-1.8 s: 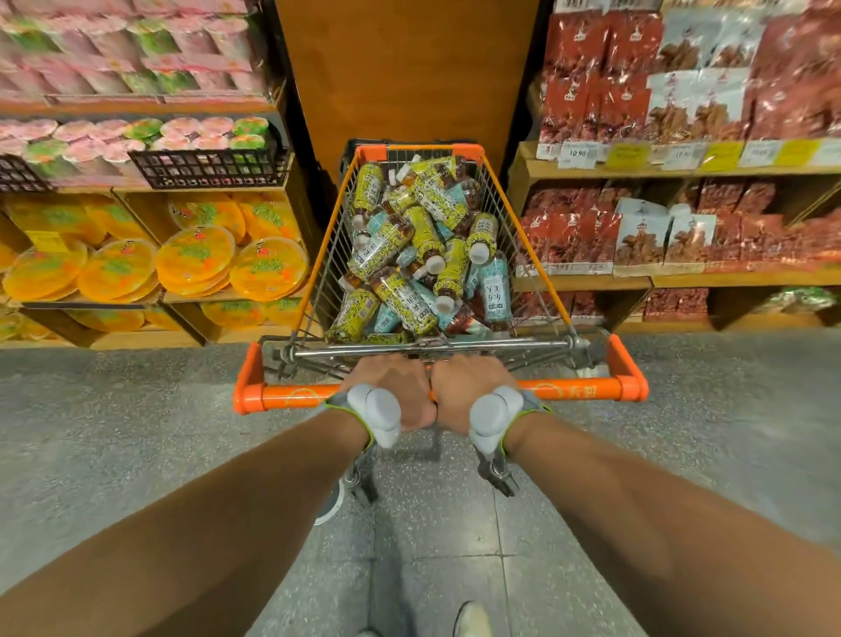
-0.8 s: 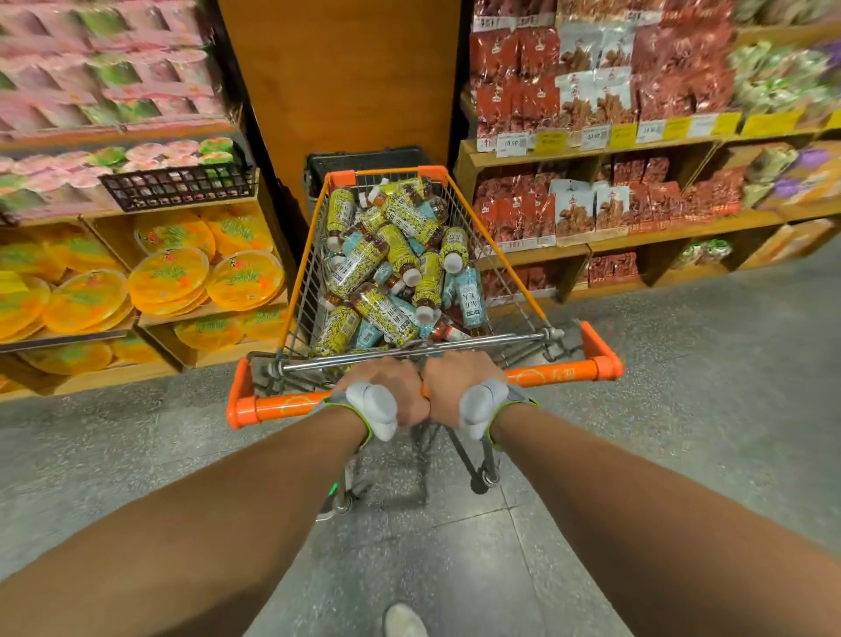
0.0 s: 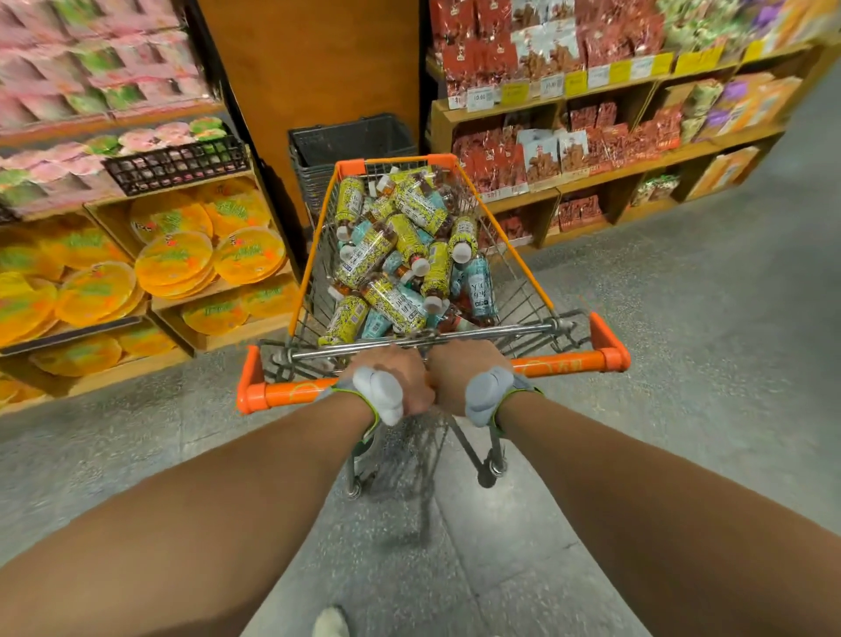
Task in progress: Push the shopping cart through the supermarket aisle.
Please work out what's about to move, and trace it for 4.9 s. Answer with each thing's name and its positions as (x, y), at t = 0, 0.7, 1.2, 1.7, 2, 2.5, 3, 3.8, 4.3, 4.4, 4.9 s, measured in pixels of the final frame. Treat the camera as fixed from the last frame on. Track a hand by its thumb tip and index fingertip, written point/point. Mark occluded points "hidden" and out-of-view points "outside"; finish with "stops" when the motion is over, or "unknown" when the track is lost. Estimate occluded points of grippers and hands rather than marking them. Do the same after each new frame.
orange-trimmed wire shopping cart: (410, 269) (371, 329) (333, 418) (286, 468) (278, 485) (321, 511) (414, 476) (602, 417) (808, 407) (828, 407) outside
left hand: (420, 385)/(406, 383) (355, 449)/(338, 450) unknown
right hand: (436, 379)/(447, 384) (369, 455)/(369, 464) (295, 529)/(284, 555) (226, 594)/(202, 625) (208, 598)/(181, 627) (218, 577)/(195, 602) (296, 499)/(272, 518) (481, 434)/(469, 443) (652, 422)/(654, 428) (671, 421)/(678, 426) (818, 395)/(831, 401)

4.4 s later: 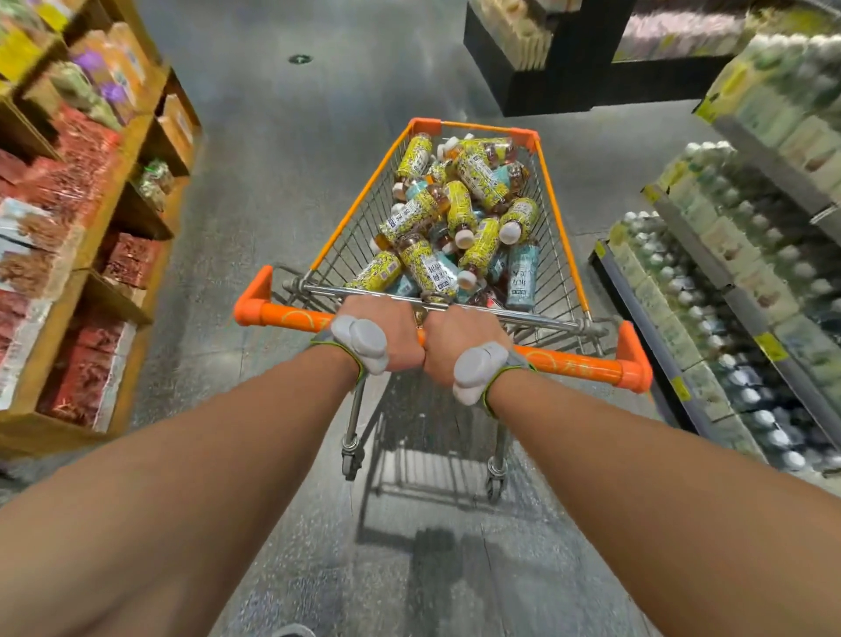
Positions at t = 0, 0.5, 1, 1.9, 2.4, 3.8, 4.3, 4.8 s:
orange-trimmed wire shopping cart: (460, 236) (442, 130) (435, 67) outside outside outside outside outside
left hand: (414, 339)/(390, 336) (415, 219)/(401, 222) (410, 143)/(396, 140) (405, 55)/(393, 51) (392, 33)/(383, 34) outside outside outside
right hand: (431, 339)/(441, 341) (433, 226)/(441, 223) (422, 145)/(428, 140) (411, 59)/(414, 55) (396, 36)/(398, 33) outside outside outside

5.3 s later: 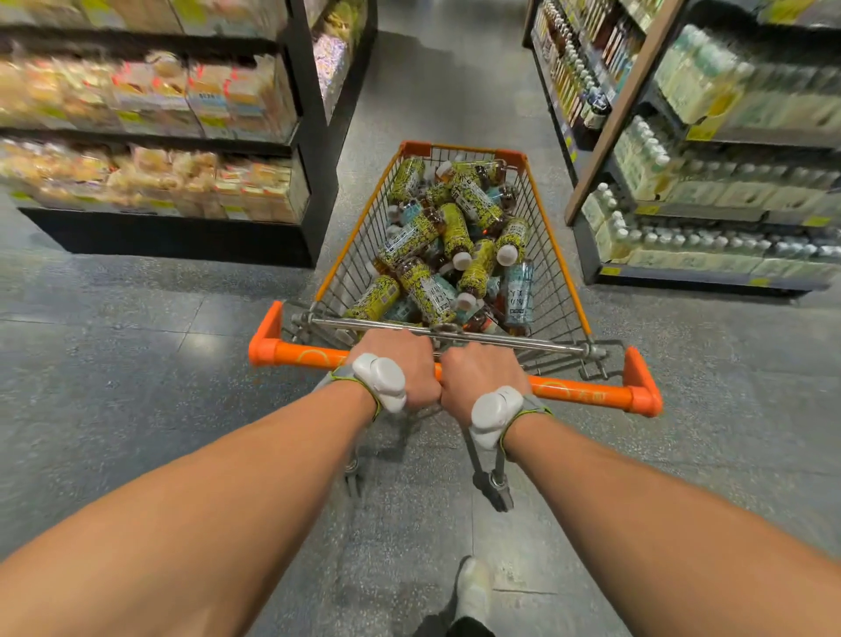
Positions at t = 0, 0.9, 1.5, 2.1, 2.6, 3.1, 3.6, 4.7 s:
orange-trimmed wire shopping cart: (456, 257) (480, 130) (469, 62) (486, 21) outside outside outside outside
left hand: (433, 378)/(410, 372) (451, 217)/(437, 217) (461, 130)/(446, 131) (463, 82)/(452, 80) (475, 49)/(468, 49) (486, 23)/(479, 21) outside outside
right hand: (448, 373)/(458, 375) (465, 214)/(475, 212) (471, 135)/(478, 126) (471, 84)/(479, 78) (483, 48)/(489, 43) (493, 19)/(499, 14) outside outside

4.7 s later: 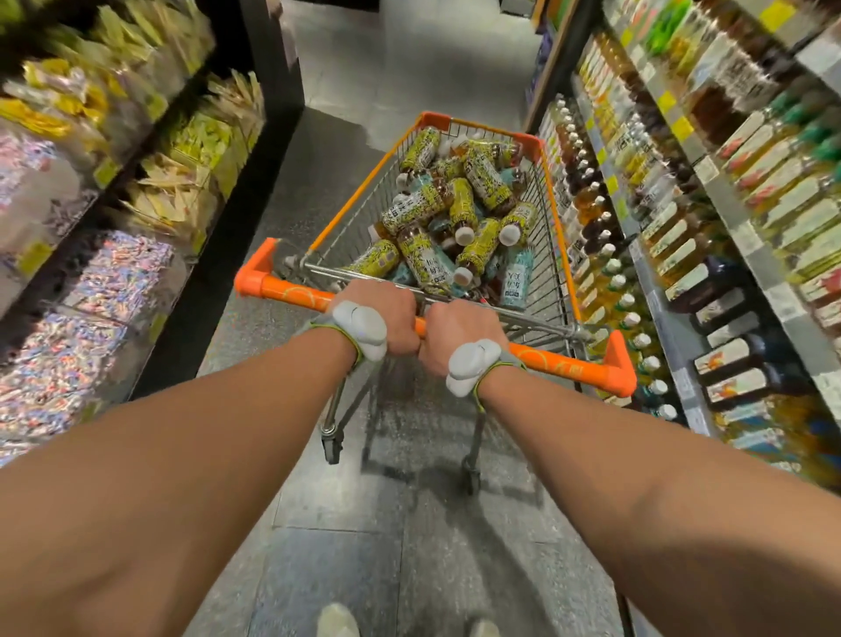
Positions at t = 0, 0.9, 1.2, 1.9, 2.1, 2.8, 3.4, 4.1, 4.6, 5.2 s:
orange-trimmed wire shopping cart: (457, 236) (461, 260) (472, 271) (461, 289) (455, 296) (433, 316) (435, 326) (481, 323) (513, 318) (555, 296)
left hand: (410, 333)/(388, 332) (535, 393)/(506, 390) (593, 343)/(575, 329) (489, 406)/(487, 367) (500, 412)/(498, 374) (419, 418)/(427, 396) (406, 414)/(409, 421) (476, 421)/(474, 431) (521, 411)/(520, 418) (550, 373)/(548, 375)
right hand: (427, 335)/(438, 337) (536, 390)/(555, 384) (646, 341)/(641, 317) (552, 395)/(557, 404) (579, 407)/(568, 405) (441, 415)/(471, 418) (450, 418)/(479, 423) (531, 421)/(550, 421) (571, 407)/(600, 408) (587, 375)/(620, 378)

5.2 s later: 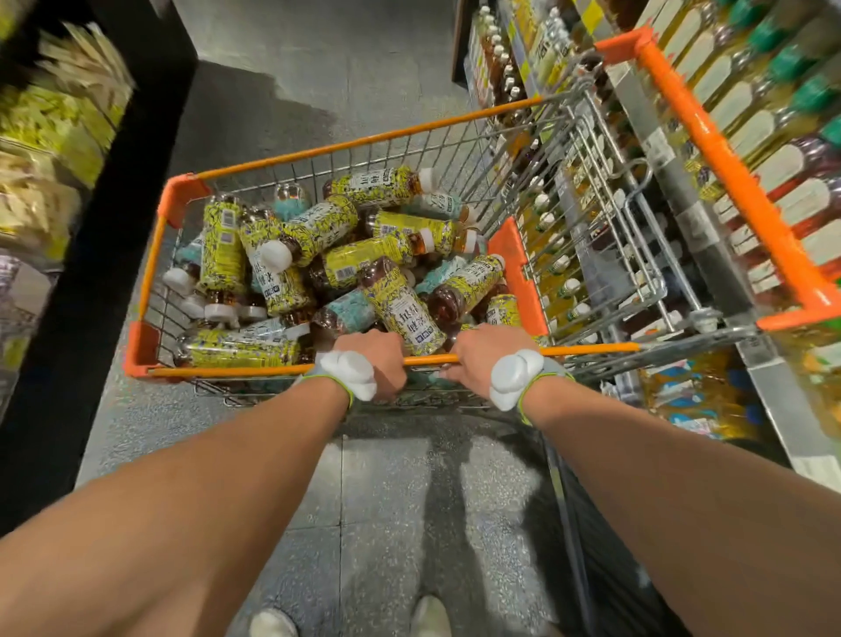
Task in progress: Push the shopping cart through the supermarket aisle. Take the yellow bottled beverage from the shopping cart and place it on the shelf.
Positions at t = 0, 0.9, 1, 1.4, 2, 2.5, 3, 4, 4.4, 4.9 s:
orange-trimmed wire shopping cart: (420, 263) (417, 249) (419, 247) (435, 236) stops
yellow-label tea bottle: (368, 257) (368, 257) (368, 257) (368, 257) (376, 244) (373, 248) (423, 176) (318, 144) (329, 159) (333, 164)
yellow-label tea bottle: (402, 307) (402, 307) (402, 307) (402, 307) (402, 307) (402, 307) (402, 307) (393, 169) (391, 162) (377, 184)
left hand: (393, 369)/(399, 369) (406, 356)/(406, 361) (409, 356)/(403, 360) (416, 317)/(407, 321) (429, 237)/(427, 241) (413, 242)/(415, 245) (446, 181)/(430, 168) (338, 104)/(323, 114) (347, 117)/(324, 123) (350, 128)/(334, 135)
right hand: (437, 365)/(476, 365) (413, 319)/(467, 355) (414, 321)/(466, 355) (437, 297)/(469, 332) (463, 256)/(499, 277) (456, 253)/(492, 281) (409, 210)/(446, 173) (365, 132)/(414, 115) (362, 166)/(410, 135) (366, 191)/(402, 173)

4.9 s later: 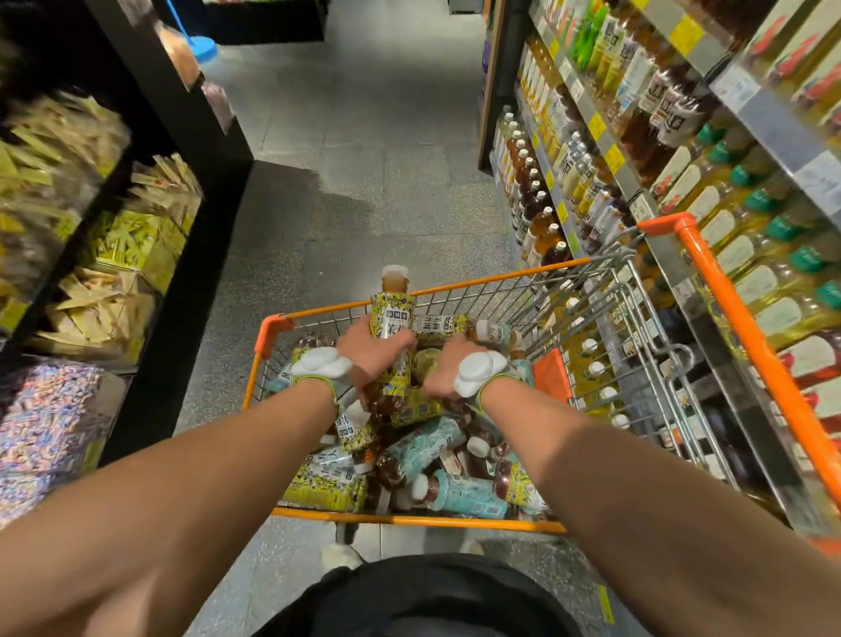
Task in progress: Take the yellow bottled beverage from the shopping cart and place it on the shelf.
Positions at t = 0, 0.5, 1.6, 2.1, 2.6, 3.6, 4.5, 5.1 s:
yellow-label tea bottle: (392, 336) (371, 335) (402, 267) (650, 356) outside hidden hidden hidden
yellow-label tea bottle: (434, 368) (427, 325) (446, 286) (722, 428) outside hidden hidden hidden
left hand: (415, 338)/(399, 337) (396, 331)/(381, 328) (418, 280)/(421, 243) (624, 404)/(664, 292) outside unknown
right hand: (425, 377)/(454, 350) (406, 369)/(417, 351) (410, 274)/(475, 268) (679, 405)/(813, 426) outside unknown

